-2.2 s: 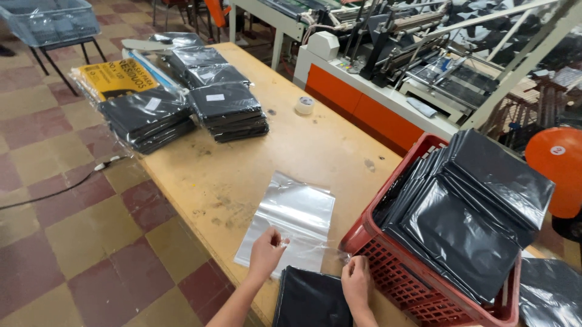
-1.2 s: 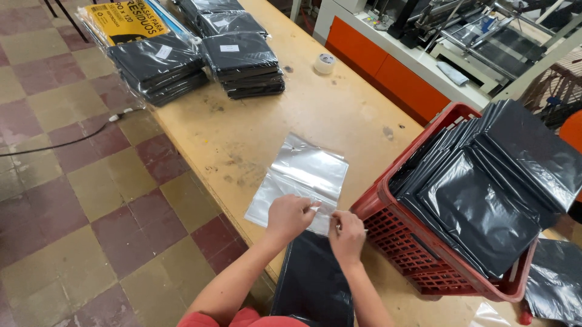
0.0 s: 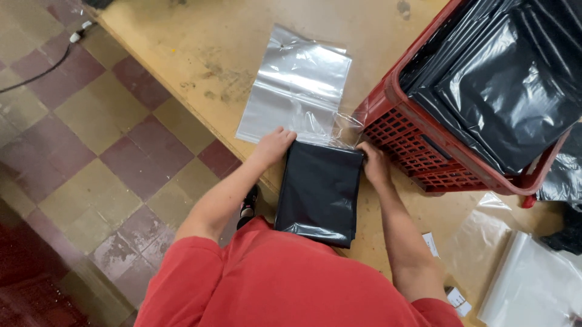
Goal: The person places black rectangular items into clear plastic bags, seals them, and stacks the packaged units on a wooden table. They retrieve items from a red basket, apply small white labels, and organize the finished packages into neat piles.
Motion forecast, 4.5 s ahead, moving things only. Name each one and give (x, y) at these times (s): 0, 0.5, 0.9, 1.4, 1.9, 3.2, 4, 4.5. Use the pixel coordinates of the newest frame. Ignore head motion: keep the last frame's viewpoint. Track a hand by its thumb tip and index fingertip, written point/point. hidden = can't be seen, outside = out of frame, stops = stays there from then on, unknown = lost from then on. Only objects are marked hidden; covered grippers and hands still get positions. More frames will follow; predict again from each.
stack of folded black bags: (320, 193) (318, 186) (325, 167) (339, 168) (349, 171) (347, 188) (345, 202) (312, 195)
clear plastic bag: (327, 133) (321, 130) (327, 131) (324, 139) (327, 143) (329, 144) (318, 149) (305, 155)
left hand: (287, 142)/(293, 137) (286, 145)/(287, 142) (293, 139)/(292, 142) (298, 146)/(290, 145) (344, 155)/(344, 154) (312, 153)/(301, 147) (287, 166)/(283, 165) (264, 170)/(264, 166)
right hand: (361, 157)/(355, 148) (353, 153)/(355, 152) (361, 162)/(360, 156) (356, 155)/(360, 162) (357, 158)/(362, 164) (343, 165)/(356, 157) (357, 163)/(349, 163) (341, 174)/(341, 167)

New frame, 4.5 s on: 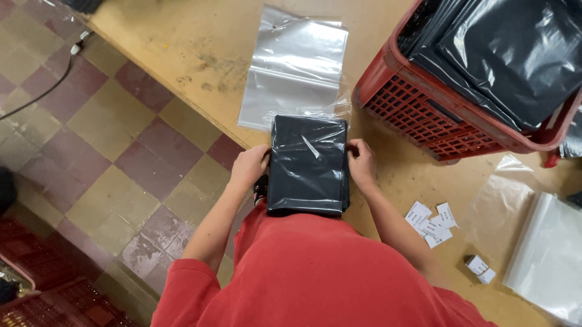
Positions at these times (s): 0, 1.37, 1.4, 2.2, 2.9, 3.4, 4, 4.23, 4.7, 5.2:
left hand: (269, 156)/(269, 152) (277, 127)/(276, 133) (283, 123)/(280, 132) (282, 141)/(283, 141) (275, 120)/(280, 118) (274, 136)/(274, 137) (294, 159)/(282, 138) (278, 121)/(277, 130) (260, 123)/(270, 125) (273, 124)/(274, 127)
right hand: (348, 151)/(347, 144) (350, 138)/(349, 139) (347, 135)/(347, 136) (331, 164)/(341, 151) (344, 145)/(345, 144) (338, 155)/(345, 149) (337, 128)/(349, 127) (328, 149)/(342, 130) (333, 130)/(339, 122) (344, 129)/(344, 123)

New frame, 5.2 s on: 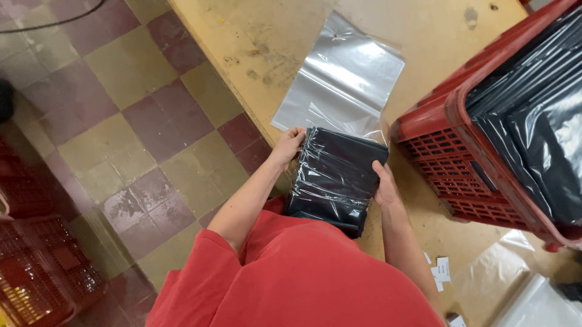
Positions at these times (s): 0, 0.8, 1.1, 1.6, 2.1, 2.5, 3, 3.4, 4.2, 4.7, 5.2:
stack of folded black bags: (336, 182) (332, 180) (331, 178) (333, 179) (332, 179) (333, 180) (334, 179) (335, 179) (340, 156) (355, 172) (361, 188)
clear plastic bag: (342, 162) (337, 162) (336, 158) (339, 162) (338, 160) (337, 163) (339, 163) (340, 164) (344, 138) (360, 149) (375, 155)
left hand: (308, 133)/(308, 136) (304, 146)/(301, 145) (296, 128)/(298, 130) (301, 132)/(302, 140) (311, 121)/(305, 126) (307, 144)/(302, 133) (310, 147)/(305, 135) (315, 136)/(307, 138) (323, 158)/(305, 138) (315, 157)/(314, 136) (332, 133)/(341, 131)
right hand: (374, 158)/(375, 152) (363, 178)/(372, 163) (368, 151)/(371, 144) (369, 152)/(370, 147) (348, 181)/(366, 154) (367, 147)/(374, 139) (356, 171)/(369, 150) (358, 186)/(372, 154) (368, 166)/(376, 152) (397, 174)/(398, 164) (408, 168)/(408, 177)

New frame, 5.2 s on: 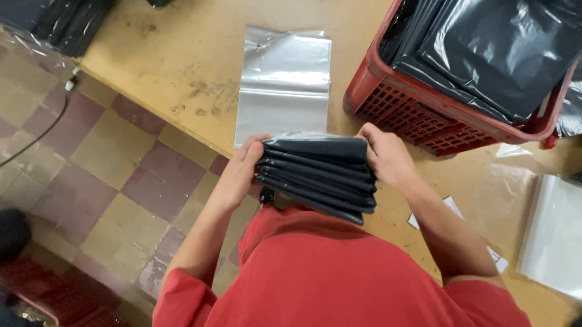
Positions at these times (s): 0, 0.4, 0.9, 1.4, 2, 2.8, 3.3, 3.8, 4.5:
stack of folded black bags: (316, 174) (302, 121) (311, 127) (329, 131) (309, 127) (303, 121) (305, 129) (308, 124) (298, 123)
clear plastic bag: (315, 141) (294, 97) (308, 119) (326, 123) (305, 119) (297, 114) (303, 126) (307, 124) (298, 117)
small white label: hidden hidden hidden (437, 202) (364, 171) (294, 134) (300, 137) (302, 127) (284, 107)
left hand: (262, 141)/(275, 135) (263, 139)/(254, 117) (302, 178)/(289, 173) (327, 170)/(325, 162) (308, 147)/(306, 146) (309, 172)/(300, 160) (297, 183)/(293, 186) (309, 183)/(296, 176) (265, 151)/(259, 158)
right hand: (351, 139)/(358, 146) (341, 79)/(344, 81) (401, 182)/(409, 177) (433, 206)/(448, 207) (377, 171)/(377, 158) (306, 139)/(313, 121) (343, 146)/(355, 136) (361, 134)/(358, 133) (357, 129)/(361, 131)

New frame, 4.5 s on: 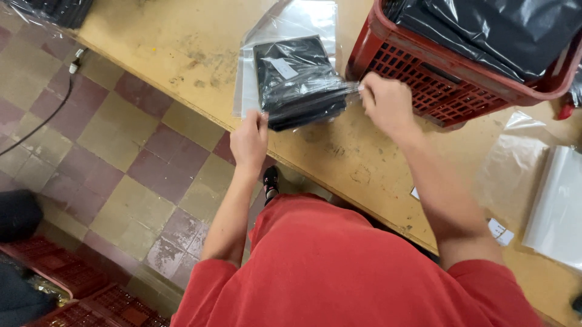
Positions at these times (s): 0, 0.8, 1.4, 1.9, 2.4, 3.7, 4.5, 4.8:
stack of folded black bags: (298, 84) (294, 114) (306, 116) (205, 42) (123, 19) (116, 3) stops
clear plastic bag: (298, 77) (297, 118) (307, 117) (203, 36) (121, 14) outside stops
stack of clear plastic bags: (286, 36) (286, 36) (286, 36) (286, 36) (286, 36) (286, 36) (285, 58) (286, 60)
small white label: (284, 68) (286, 115) (292, 116) (197, 62) (128, 14) (117, 0) stops
clear plastic bag: hidden hidden hidden hidden hidden (275, 39) (261, 35) (264, 37)
left hand: (265, 117)/(259, 124) (312, 185)/(315, 196) (269, 65)/(266, 86) (154, 60)/(186, 69) (87, 22)/(93, 32) (225, 4)/(230, 16) (264, 14)/(255, 11) (263, 3)/(260, 8)
right hand: (360, 91)/(364, 94) (340, 152)/(312, 164) (333, 115)/(345, 120) outside outside (290, 11)/(290, 13) (268, 38)/(270, 42) (272, 46)/(274, 47)

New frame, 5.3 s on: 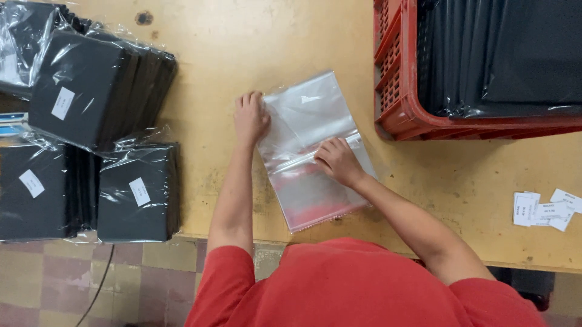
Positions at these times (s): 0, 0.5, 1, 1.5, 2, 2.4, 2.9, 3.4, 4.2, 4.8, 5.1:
stack of clear plastic bags: (314, 151) (313, 141) (287, 73) (283, 77) stops
clear plastic bag: (305, 150) (327, 165) (314, 165) (320, 161) (309, 160) (290, 158) (295, 178) (302, 173) (305, 189) stops
left hand: (266, 115)/(260, 96) (288, 96)/(282, 84) (252, 36)/(244, 13) (301, 170)/(280, 161) (276, 170)/(268, 173) (236, 159)/(217, 155) (332, 188)/(328, 186) (321, 183)/(311, 187) outside outside outside
right hand: (315, 160)/(319, 159) (352, 173)/(354, 174) (336, 152)/(342, 156) (354, 158)/(353, 137) (355, 155)/(362, 153) (348, 160)/(349, 160) (334, 153)/(346, 160) (341, 148)/(351, 153) outside outside outside

